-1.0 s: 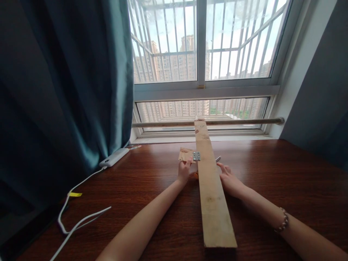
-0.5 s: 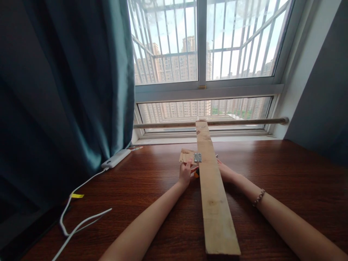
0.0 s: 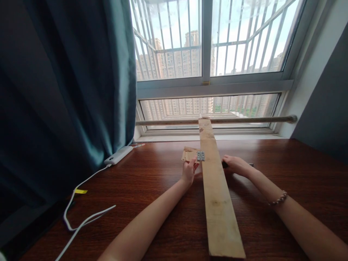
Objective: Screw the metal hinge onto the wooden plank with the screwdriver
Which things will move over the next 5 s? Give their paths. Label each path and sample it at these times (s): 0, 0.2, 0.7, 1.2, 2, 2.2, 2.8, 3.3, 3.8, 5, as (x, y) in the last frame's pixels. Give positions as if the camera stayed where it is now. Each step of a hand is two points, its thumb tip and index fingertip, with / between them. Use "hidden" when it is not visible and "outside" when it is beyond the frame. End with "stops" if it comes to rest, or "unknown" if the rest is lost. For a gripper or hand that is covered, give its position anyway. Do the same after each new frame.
black and yellow screwdriver: (233, 165) (246, 148) (235, 127) (223, 135) (218, 133) (218, 131) (214, 135) (219, 132) stops
right hand: (226, 168)/(224, 165) (244, 151)/(244, 148) (230, 118)/(234, 124) (219, 133)/(224, 137) (216, 135)/(218, 129) (216, 133)/(222, 126) (211, 135)/(221, 128) (214, 133)/(223, 125) (213, 134)/(224, 126) (213, 133)/(221, 126)

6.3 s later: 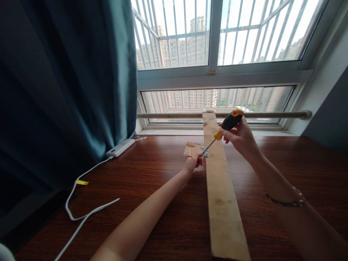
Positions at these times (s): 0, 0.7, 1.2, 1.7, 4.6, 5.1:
right hand: (218, 131)/(228, 122) (215, 133)/(226, 122) (215, 132)/(227, 125) (219, 130)/(233, 112) (221, 130)/(229, 119) (222, 127)/(237, 112)

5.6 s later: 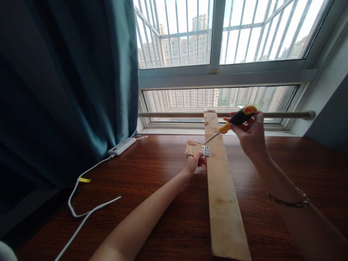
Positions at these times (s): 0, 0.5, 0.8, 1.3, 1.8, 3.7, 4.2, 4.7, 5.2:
black and yellow screwdriver: (230, 125) (227, 128) (227, 127) (226, 127) (226, 127) (230, 128) (231, 129) (238, 151) (242, 164)
right hand: (229, 123)/(243, 110) (224, 126)/(237, 115) (226, 125)/(239, 113) (225, 126)/(237, 114) (223, 127)/(239, 115) (228, 125)/(243, 115) (226, 125)/(238, 119) unknown

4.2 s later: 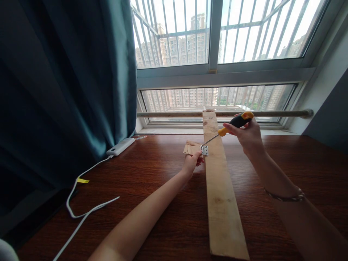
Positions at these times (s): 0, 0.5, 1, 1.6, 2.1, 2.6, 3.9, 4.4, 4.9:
black and yellow screwdriver: (228, 128) (236, 150) (240, 163) (240, 164) (236, 161) stops

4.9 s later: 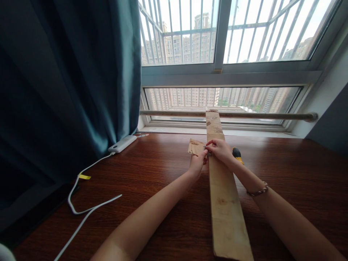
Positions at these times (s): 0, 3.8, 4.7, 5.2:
small flat wooden piece: (196, 147) (159, 165) (155, 163) (154, 163)
left hand: (208, 151)/(208, 150) (168, 171)/(169, 166) (161, 166)/(165, 162) (197, 162)/(200, 160)
right hand: (207, 146)/(207, 146) (167, 160)/(169, 159) (169, 164)/(168, 159) (236, 151)/(242, 152)

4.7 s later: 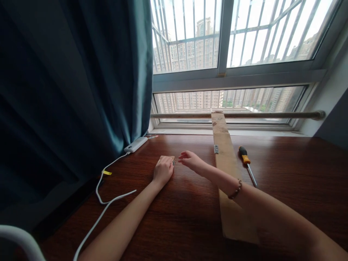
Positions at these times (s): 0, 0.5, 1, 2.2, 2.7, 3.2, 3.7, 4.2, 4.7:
black and yellow screwdriver: (247, 162) (247, 162) (247, 161) (240, 124) (237, 124) (241, 125) stops
left hand: (173, 163)/(175, 160) (205, 159)/(207, 157) (209, 144)/(212, 148) (218, 147)/(219, 150) stops
right hand: (181, 161)/(179, 156) (242, 149)/(247, 150) (243, 159)/(245, 156) (238, 124)/(239, 124) (235, 124)/(237, 124) (237, 124)/(243, 120) (235, 124)/(241, 128) (235, 125)/(240, 125) (235, 127)/(240, 123)

